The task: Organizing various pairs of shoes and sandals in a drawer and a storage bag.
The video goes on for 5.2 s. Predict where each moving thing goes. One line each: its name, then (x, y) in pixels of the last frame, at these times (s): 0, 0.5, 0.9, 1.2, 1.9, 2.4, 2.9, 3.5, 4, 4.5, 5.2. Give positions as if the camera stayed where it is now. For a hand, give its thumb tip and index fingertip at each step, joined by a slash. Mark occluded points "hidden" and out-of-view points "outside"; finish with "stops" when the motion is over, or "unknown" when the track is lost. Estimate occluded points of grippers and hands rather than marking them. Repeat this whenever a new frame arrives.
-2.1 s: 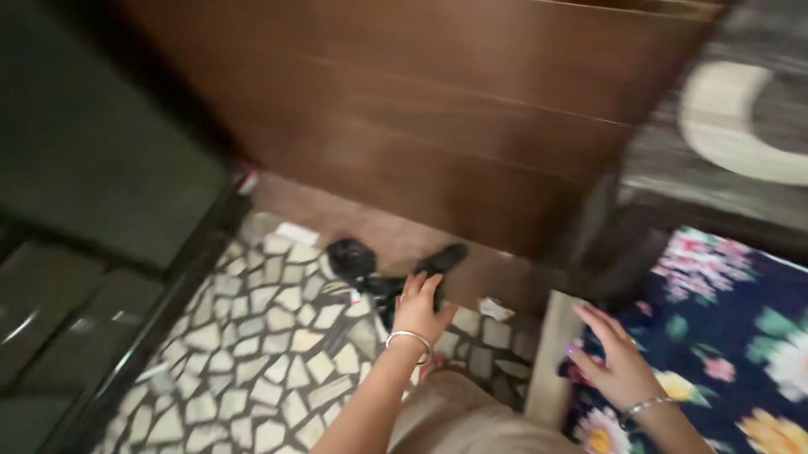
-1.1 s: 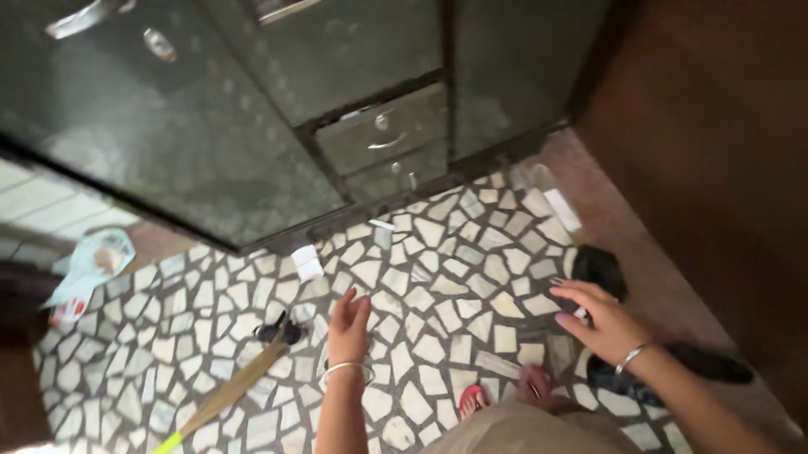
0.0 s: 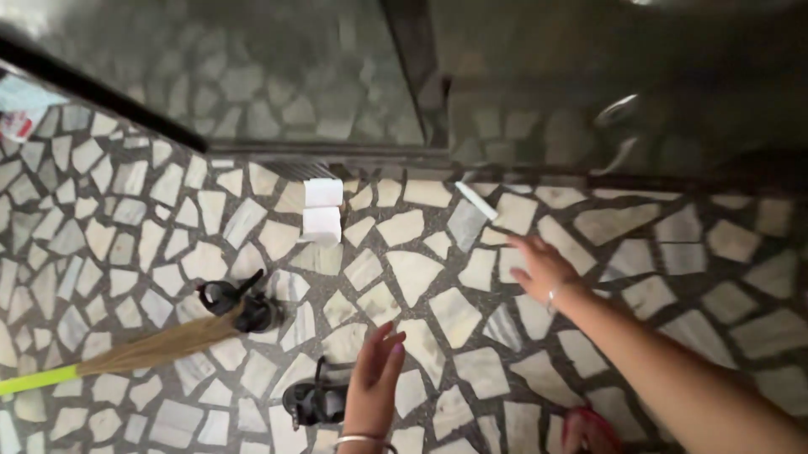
white plastic stick: (477, 201) (465, 219) (427, 251) (300, 280) (163, 251) stops
folded white paper: (322, 209) (322, 209) (322, 209) (281, 242) (253, 253) stops
wide dark metal shoe drawer: (574, 180) (574, 180) (574, 180) (574, 180) (574, 180) (596, 191) (595, 209) (588, 311) outside stops
left hand: (398, 352)/(391, 329) (365, 355)/(361, 338) (369, 361)/(371, 343) (351, 349)/(355, 335) (399, 346)/(400, 333) (414, 345)/(418, 333) (399, 366)/(402, 361) (436, 378)/(434, 362) (461, 394)/(461, 386) (590, 453)/(602, 442) outside
right hand: (515, 274)/(511, 245) (487, 250)/(484, 248) (467, 270)/(465, 256) (343, 271)/(342, 259) (587, 224)/(581, 216) (556, 181)/(553, 178) (556, 207)/(557, 208) (569, 395)/(560, 388) (549, 451)/(539, 444) outside outside

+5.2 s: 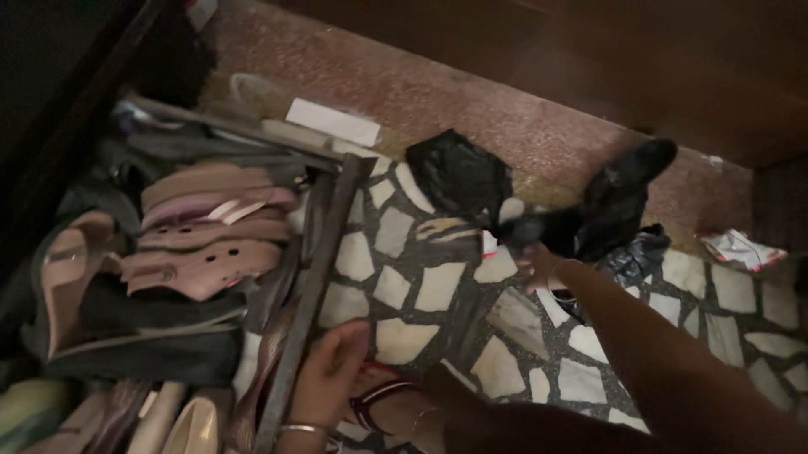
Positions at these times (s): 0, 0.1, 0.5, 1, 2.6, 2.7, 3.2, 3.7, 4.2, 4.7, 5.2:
black flat shoe with tan sole: (543, 231) (543, 231) (534, 215) (496, 254) (361, 293) (356, 285) (240, 423) outside outside outside outside
black flat shoe with gold trim: (625, 183) (625, 183) (625, 183) (625, 183) (596, 134) (583, 89) (341, 282) (252, 395) (144, 416) (134, 382) (166, 402)
left hand: (361, 344)/(361, 328) (363, 340)/(365, 321) (408, 329)/(407, 313) (454, 287)/(440, 281) (366, 326)/(362, 315) (355, 326)/(349, 311) outside/(238, 419) outside outside outside outside
right hand: (530, 293)/(515, 269) (526, 293)/(514, 270) (499, 208)/(517, 219) (522, 185)/(556, 220) (586, 104)/(591, 102) (567, 94)/(572, 93) (389, 362)/(325, 332) outside outside outside outside

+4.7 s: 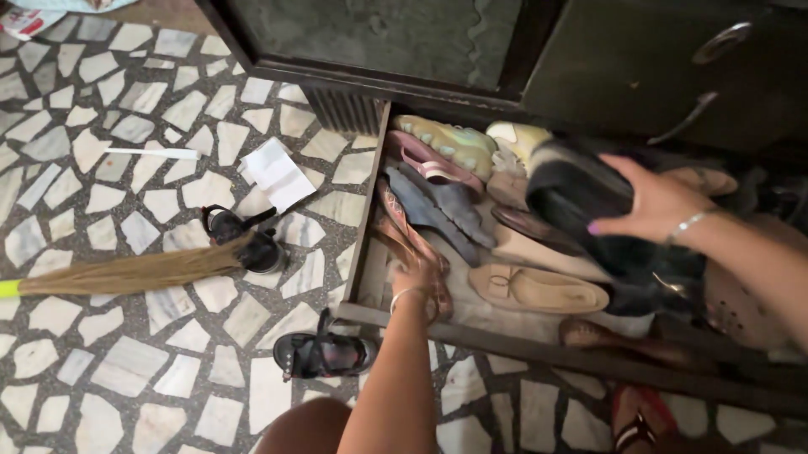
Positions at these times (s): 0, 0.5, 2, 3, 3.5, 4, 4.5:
black flat shoe with tan sole: (593, 246) (579, 263) (405, 274) (397, 255) stops
black flat shoe with gold trim: (612, 227) (580, 243) (424, 257) (425, 241) (415, 234) stops
pair of copper embroidered flats: (410, 246) (417, 211) (422, 194) stops
beige ballet flat with bow: (538, 290) (538, 290) (538, 290) (534, 258) (545, 254) (544, 254) (559, 251)
left hand: (424, 254)/(403, 265) (451, 225)/(435, 216) (386, 237)/(420, 248) (458, 245)/(426, 218) (516, 246)/(518, 236) (520, 246)/(525, 239) (521, 247)/(528, 233)
right hand: (594, 229)/(609, 155) (561, 257)/(569, 193) (404, 250)/(399, 217) (567, 273)/(548, 249) (624, 264)/(606, 255) (594, 270)/(606, 263) (598, 278)/(603, 262)

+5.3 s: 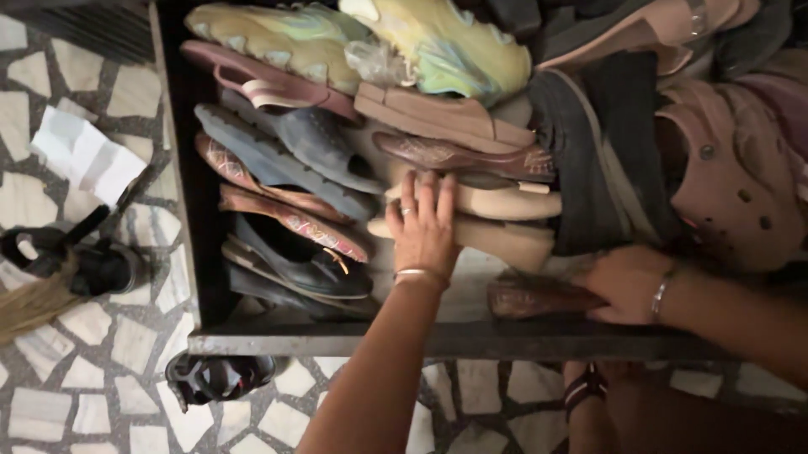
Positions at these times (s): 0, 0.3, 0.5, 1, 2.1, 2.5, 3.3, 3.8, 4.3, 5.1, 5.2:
black flat shoe with tan sole: (293, 288) (293, 288) (293, 288) (287, 289) (299, 263) (255, 286) (255, 286) (255, 286) (255, 286) (255, 286) hidden
black flat shoe with gold trim: (300, 257) (300, 257) (300, 257) (301, 262) (292, 241) (234, 266) (234, 266) (234, 266) (234, 266) (234, 266) hidden
dark brown embroidered flat: (562, 298) (510, 301) (473, 301) (488, 300) (328, 305) (319, 317) (278, 383) hidden hidden hidden hidden
left hand: (458, 235)/(451, 177) (467, 264)/(463, 182) (431, 248)/(421, 187) (309, 250)/(334, 253) (347, 204)/(357, 235) (303, 254)/(300, 273) (202, 356)/(195, 353) unknown
right hand: (595, 321)/(579, 291) (543, 317)/(526, 290) (504, 318)/(482, 290) (515, 313)/(492, 287) (327, 320)/(321, 309) (361, 322)/(343, 321) (336, 381)/(309, 380) unknown

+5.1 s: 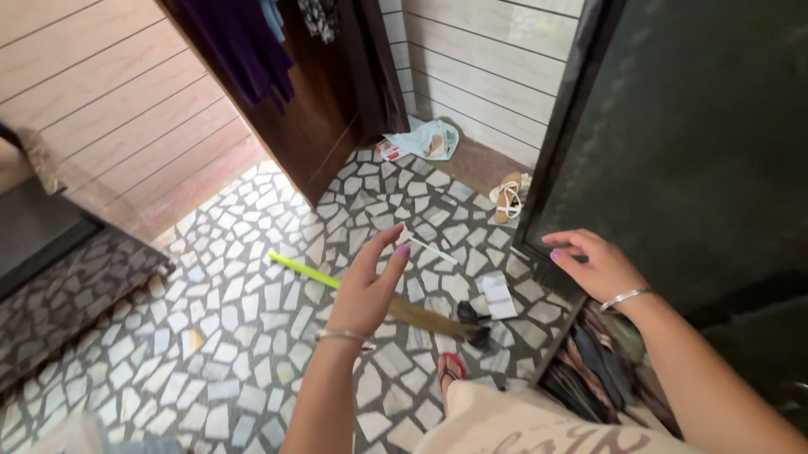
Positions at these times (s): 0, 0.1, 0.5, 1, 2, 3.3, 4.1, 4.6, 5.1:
tan sandal with white straps: (508, 199) (508, 199) (508, 199) (508, 199) (508, 199) (489, 155) (506, 126) stops
tan sandal with white straps: hidden hidden (546, 191) (546, 191) (546, 191) (518, 156) (524, 143) stops
cream slide with bunny decoration: (518, 187) (518, 187) (518, 187) (518, 187) (518, 187) (518, 187) (567, 210) (554, 177) (522, 173)
mint green patterned bag: (424, 140) (424, 140) (424, 140) (424, 140) (424, 140) (424, 140) (424, 140) (424, 140) (431, 159)
crumpled beige paper scrap: (437, 145) (437, 145) (437, 145) (437, 145) (437, 145) (437, 145) (465, 154) (458, 167) (467, 172)
left hand: (403, 253)/(398, 228) (400, 212)/(396, 193) (401, 132)/(400, 123) (432, 71)/(432, 71) (479, 129)/(480, 132) (500, 170)/(492, 177) (478, 160)/(475, 151) (460, 180)/(459, 178) (461, 165)/(459, 162)
right hand: (553, 257)/(547, 243) (533, 230)/(528, 219) (518, 149)/(517, 139) (543, 106)/(546, 98) (540, 202)/(547, 202) (513, 179)/(519, 178) (566, 209)/(574, 211) (565, 177)/(566, 178) (529, 173)/(530, 169)

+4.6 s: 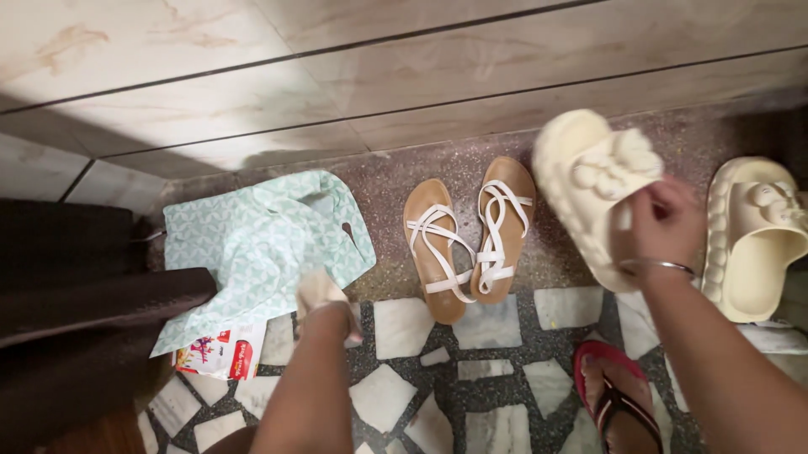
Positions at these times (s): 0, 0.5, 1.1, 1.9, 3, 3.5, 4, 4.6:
cream slide with bunny decoration: (598, 195) (532, 267) (535, 266) (438, 313) (465, 311) (476, 300) (470, 318) hidden
cream slide with bunny decoration: (754, 240) (754, 240) (754, 240) (754, 240) (754, 240) (745, 277) (762, 280) outside
mint green patterned bag: (263, 250) (243, 289) (363, 254) (396, 288) (544, 311) (551, 297) (550, 342) (442, 375)
crumpled beige paper scrap: (323, 303) (357, 368) stops
left hand: (347, 290)/(340, 279) (322, 257)/(315, 244) (315, 257)/(292, 227) (349, 281)/(366, 227) (411, 306)/(434, 245) (431, 315)/(452, 240) (431, 313)/(449, 241) (437, 297)/(440, 226)
right hand: (643, 190)/(643, 189) (558, 260)/(550, 243) (560, 239)/(549, 217) (450, 273)/(424, 264) (643, 197)/(643, 181) (679, 303)/(772, 293) (712, 294)/(770, 307) (802, 344)/(687, 317)

